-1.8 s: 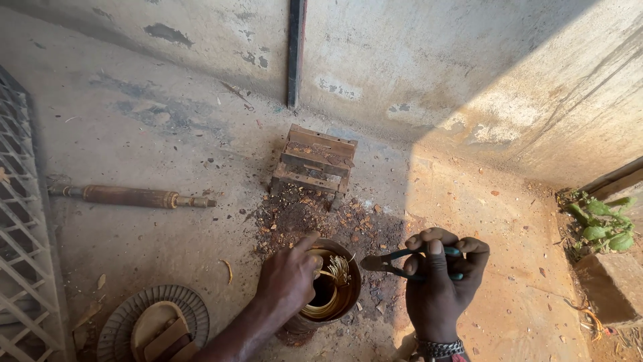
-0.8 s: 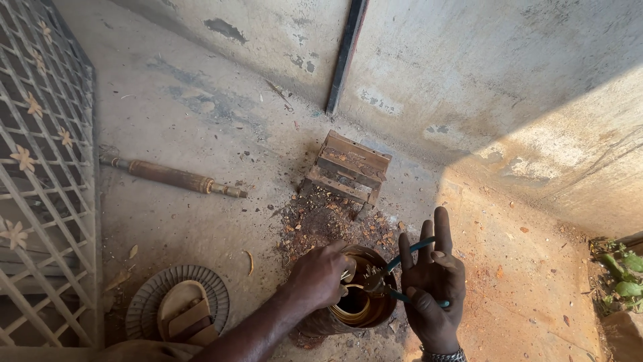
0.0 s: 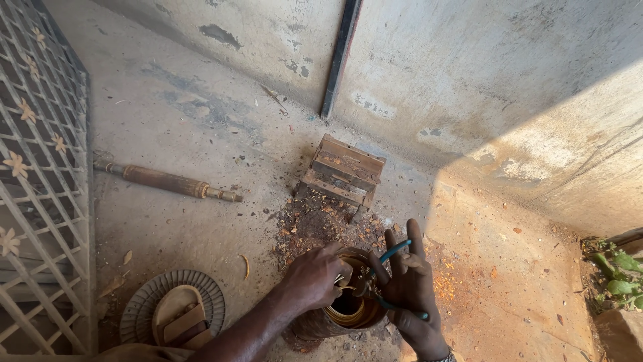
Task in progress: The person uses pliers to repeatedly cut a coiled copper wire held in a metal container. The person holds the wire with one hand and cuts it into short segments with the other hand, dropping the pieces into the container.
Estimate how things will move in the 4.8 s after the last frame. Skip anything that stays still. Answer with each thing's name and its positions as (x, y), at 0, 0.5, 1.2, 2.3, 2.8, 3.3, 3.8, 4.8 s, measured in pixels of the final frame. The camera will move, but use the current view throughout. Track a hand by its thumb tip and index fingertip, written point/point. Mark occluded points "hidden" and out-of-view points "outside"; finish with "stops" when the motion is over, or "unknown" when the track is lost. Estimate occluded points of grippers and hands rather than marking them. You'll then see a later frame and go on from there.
blue-handled cutting pliers: (378, 282) (383, 283) (418, 292) (425, 308) (395, 274) (366, 278) (373, 281) (385, 281)
coiled copper wire: (345, 285) (344, 282) (357, 288) (355, 286) (348, 287) (348, 284) (356, 290) (347, 287)
left hand: (334, 288)/(346, 275) (328, 287)/(339, 277) (325, 284)/(345, 269) (325, 286)/(340, 272) (330, 292)/(341, 270) (331, 293)/(341, 268) (348, 295)/(357, 274) (333, 294)/(347, 271)
right hand: (390, 314)/(405, 252) (406, 277)/(434, 243) (448, 281)/(444, 289) (445, 261)/(449, 266) (414, 278)/(425, 228) (397, 282)/(408, 231) (382, 276)/(366, 243) (422, 250)/(424, 243)

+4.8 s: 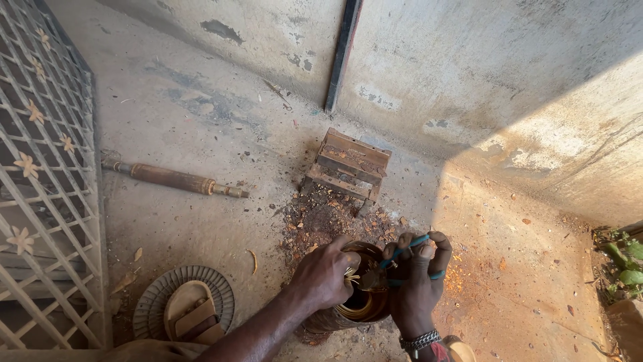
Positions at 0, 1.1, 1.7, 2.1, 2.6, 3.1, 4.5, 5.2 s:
blue-handled cutting pliers: (391, 274) (399, 272) (429, 297) (445, 286) (382, 271) (380, 271) (371, 266) (376, 268)
coiled copper wire: (353, 280) (359, 278) (371, 281) (367, 279) (351, 283) (353, 282) stops
left hand: (339, 287)/(352, 264) (334, 281)/(344, 280) (343, 294)/(347, 285) (340, 271)/(347, 270) (329, 291)/(343, 269) (333, 293)/(344, 268) (339, 291)/(350, 250) (340, 288)/(347, 267)
right hand: (428, 241)/(429, 234) (379, 274)/(386, 271) (447, 259)/(433, 259) (467, 253)/(469, 270) (390, 281)/(405, 246) (393, 284)/(398, 252) (386, 283)/(382, 242) (395, 284)/(393, 223)

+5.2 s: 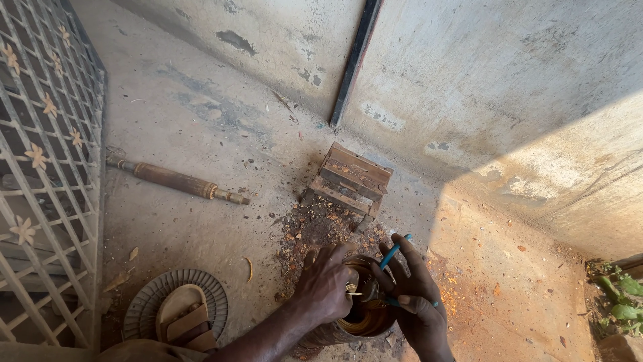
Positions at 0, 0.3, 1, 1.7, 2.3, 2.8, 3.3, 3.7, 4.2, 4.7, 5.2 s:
blue-handled cutting pliers: (382, 284) (386, 286) (455, 301) (404, 287) (426, 315) (447, 324) (458, 294) (391, 294) (377, 292) (374, 278) (373, 290)
coiled copper wire: (354, 292) (355, 292) (369, 294) (367, 296) (370, 294) (371, 294) (370, 295) (354, 300) stops
left hand: (342, 302)/(350, 281) (346, 303)/(349, 281) (337, 290)/(356, 271) (341, 295)/(352, 292) (343, 310)/(344, 292) (341, 311)/(345, 292) (345, 289)/(361, 279) (331, 300)/(340, 285) (338, 294)/(342, 283) (334, 301)/(338, 286) (333, 307)/(334, 288)
right hand: (400, 301)/(399, 240) (413, 281)/(419, 245) (413, 274)/(423, 281) (386, 293)/(390, 285) (438, 279)/(441, 279) (484, 285)/(486, 299) (499, 308)/(518, 326) (415, 307)/(431, 261) (405, 306)/(407, 265) (387, 320)/(372, 283) (391, 280)/(402, 240)

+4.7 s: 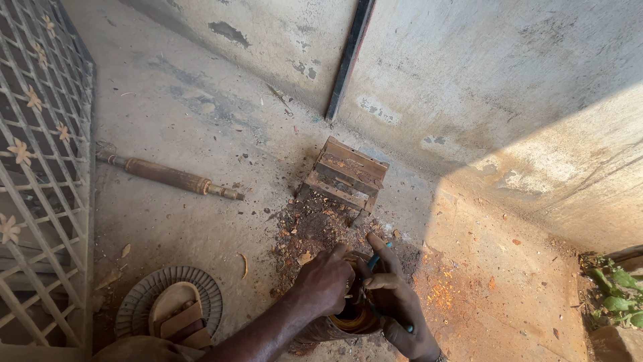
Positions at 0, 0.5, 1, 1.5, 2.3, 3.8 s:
blue-handled cutting pliers: (372, 274) (370, 286) (382, 297) (443, 333) (395, 294) (433, 307)
coiled copper wire: (351, 297) (348, 298) (357, 294) (366, 288) (363, 296) (365, 291)
left hand: (330, 296)/(334, 281) (329, 302)/(331, 284) (336, 284)/(333, 284) (349, 279)/(358, 268) (343, 309)/(355, 288) (340, 315)/(333, 290)
right hand: (385, 316)/(370, 279) (388, 275)/(399, 235) (421, 262)/(408, 283) (376, 296)/(385, 260) (373, 281)/(382, 264) (446, 287)/(443, 275)

